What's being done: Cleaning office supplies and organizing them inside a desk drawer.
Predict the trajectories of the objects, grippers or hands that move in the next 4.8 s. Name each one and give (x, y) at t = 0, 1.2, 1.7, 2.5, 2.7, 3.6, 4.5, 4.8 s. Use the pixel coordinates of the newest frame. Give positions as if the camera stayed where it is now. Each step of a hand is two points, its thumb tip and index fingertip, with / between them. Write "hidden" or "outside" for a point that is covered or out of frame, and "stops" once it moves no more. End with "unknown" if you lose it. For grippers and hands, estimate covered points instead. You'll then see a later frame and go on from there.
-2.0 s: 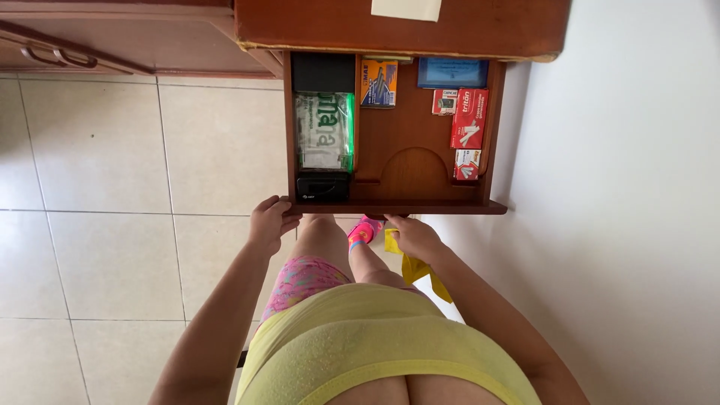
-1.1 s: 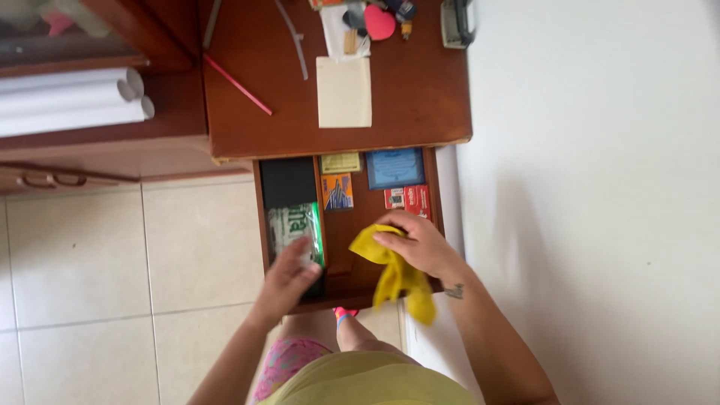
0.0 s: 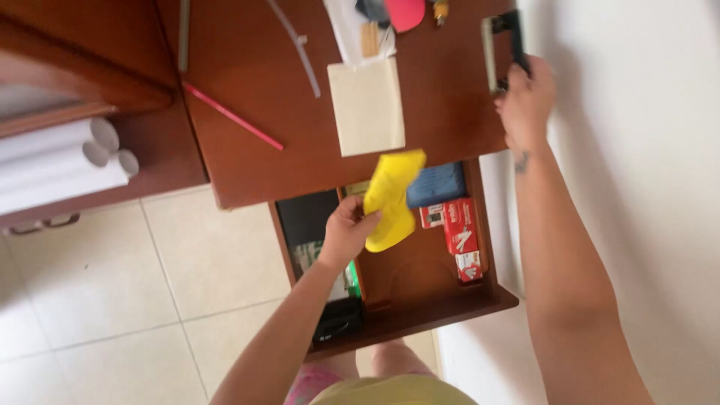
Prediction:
yellow cleaning cloth: (393, 200) outside outside outside outside outside outside outside
gray and black hole punch: (505, 52) outside outside outside outside outside outside outside
left hand: (377, 218)/(373, 208) outside outside outside outside outside outside outside
right hand: (515, 68)/(514, 62) outside outside outside outside outside outside outside

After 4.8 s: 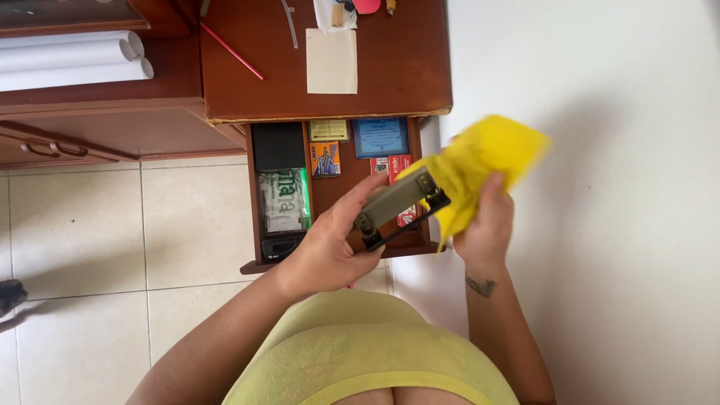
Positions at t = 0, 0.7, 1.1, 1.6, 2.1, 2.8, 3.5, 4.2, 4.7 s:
yellow cleaning cloth: (481, 166) (376, 217) (420, 178) (392, 245) (400, 246) (405, 218) (371, 224) (298, 162) (250, 160)
gray and black hole punch: (399, 208) (358, 223) (299, 181) (304, 234) (301, 231) (290, 220) stops
left hand: (381, 252)/(386, 172) (348, 248)/(347, 146) (272, 197)/(285, 161) (284, 227)/(291, 221) (282, 225)/(291, 210) (305, 233)/(305, 215) (310, 245)/(315, 233) (285, 157)/(291, 152) (227, 153)/(237, 149)
right hand: (488, 173)/(454, 150) (381, 223)/(380, 220) (429, 158)/(427, 158) (389, 230)/(393, 231) (401, 231)/(404, 234) (412, 205)/(417, 201) (372, 229)/(379, 230) (375, 3)/outside outside

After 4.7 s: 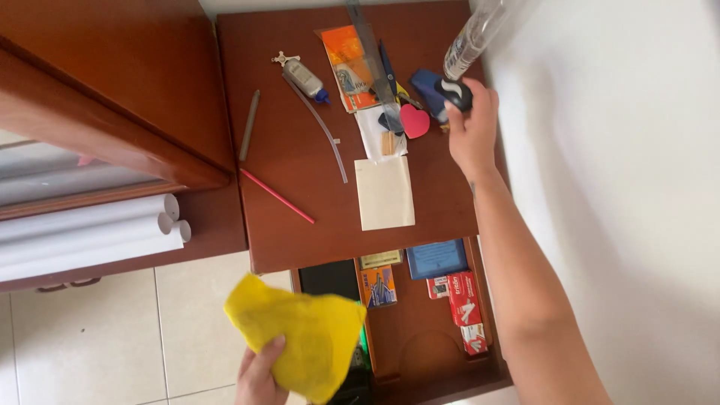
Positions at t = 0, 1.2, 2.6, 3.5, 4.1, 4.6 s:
yellow cleaning cloth: (302, 335) outside outside outside outside outside
blue stapler: (441, 92) outside hidden outside outside outside
left hand: (277, 339)/(284, 316) outside outside outside outside outside
right hand: (450, 103)/(464, 80) outside outside outside outside outside

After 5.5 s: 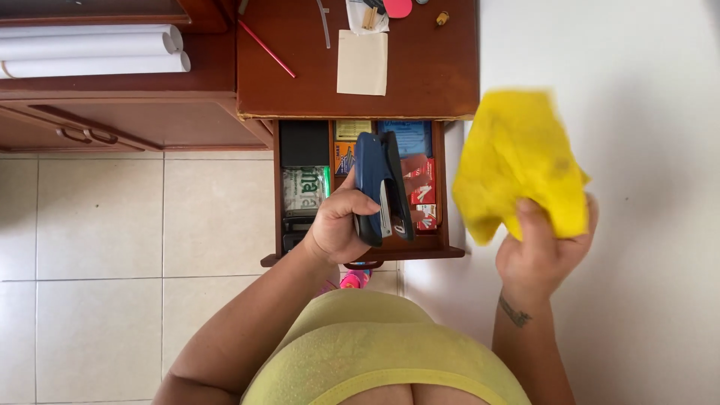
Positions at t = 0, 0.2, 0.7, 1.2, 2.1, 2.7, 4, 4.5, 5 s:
yellow cleaning cloth: (520, 166) (388, 128) (399, 176) (415, 141) (406, 176) (384, 191) (391, 154) (455, 158) (440, 153)
blue stapler: (380, 188) (386, 204) (371, 169) (382, 183) (395, 219) (382, 237) (377, 176) (406, 155) (409, 146)
left hand: (372, 207)/(393, 149) (366, 167)/(409, 157) (347, 138)/(381, 128) (358, 155)/(395, 132) (395, 232)/(412, 178) (389, 240)/(401, 198) (364, 141)/(355, 118) (376, 159)/(355, 140) (388, 164)/(365, 145)
right hand: (529, 198)/(537, 166) (391, 190)/(396, 140) (393, 237)/(399, 204) (424, 219)/(420, 173) (429, 225)/(432, 188) (405, 245)/(413, 206) (379, 225)/(394, 167) (427, 197)/(450, 175) (431, 195)/(425, 164)

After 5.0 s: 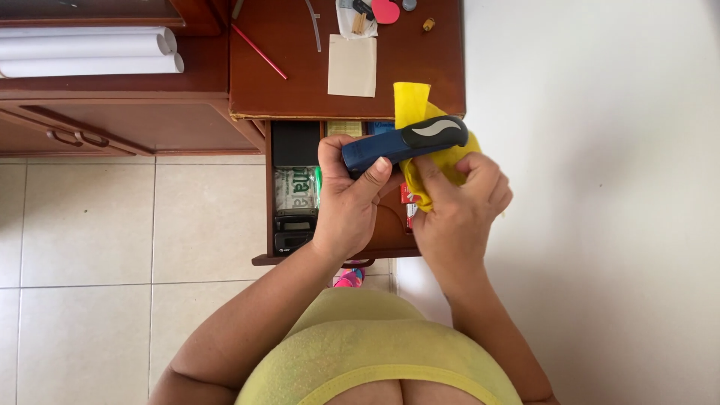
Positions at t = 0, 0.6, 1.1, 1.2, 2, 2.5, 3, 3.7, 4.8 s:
yellow cleaning cloth: (433, 152) (429, 169) (417, 211) (415, 212) (486, 156) (422, 154) (411, 147) (471, 160) (399, 207)
blue stapler: (403, 144) (407, 153) (403, 181) (402, 181) (335, 171) (329, 177) (339, 169) (299, 161) (324, 166)
left hand: (382, 161)/(359, 143) (381, 158)/(365, 140) (379, 200)/(396, 163) (407, 205)/(401, 168) (343, 166)/(345, 151) (350, 177)/(346, 165) (362, 170)/(356, 159) (324, 160)/(322, 150) (350, 175)/(352, 168)
right hand: (424, 193)/(418, 162) (447, 190)/(436, 166) (423, 202)/(431, 164) (419, 202)/(429, 164) (528, 177)/(521, 159) (401, 201)/(398, 177) (387, 204)/(384, 179) (515, 182)/(480, 139) (391, 205)/(394, 191)

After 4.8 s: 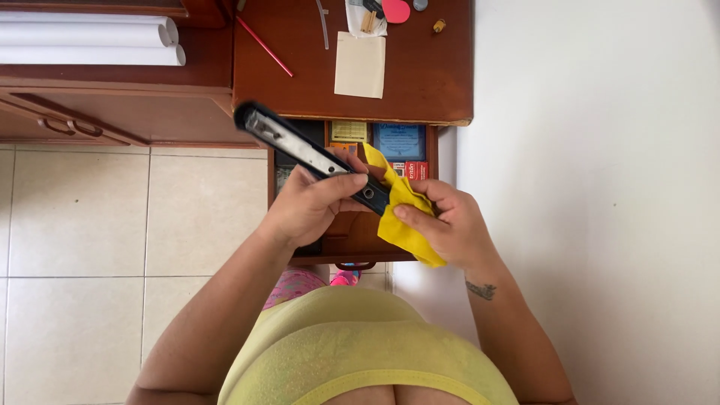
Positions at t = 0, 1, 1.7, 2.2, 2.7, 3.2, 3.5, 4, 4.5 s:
yellow cleaning cloth: (405, 211) (384, 219) (412, 191) (400, 218) (399, 215) (465, 226) (414, 227) (438, 223) (377, 179)
blue stapler: (332, 169) (349, 165) (384, 171) (359, 151) (366, 153) (330, 146) (346, 152) (367, 164) (385, 189)
left hand: (359, 179)/(360, 171) (317, 138)/(366, 171) (368, 151)/(405, 157) (327, 139)/(385, 147) (346, 151)/(392, 155) (283, 131)/(339, 134) (303, 140)/(361, 140) (332, 145)/(363, 111) (369, 153)/(400, 142)
right hand: (398, 209)/(401, 196) (384, 205)/(389, 207) (405, 179)/(405, 179) (401, 235)/(397, 224) (397, 210)/(385, 201) (478, 228)/(475, 213) (405, 233)/(407, 199) (453, 213)/(429, 209) (382, 191)/(378, 164)

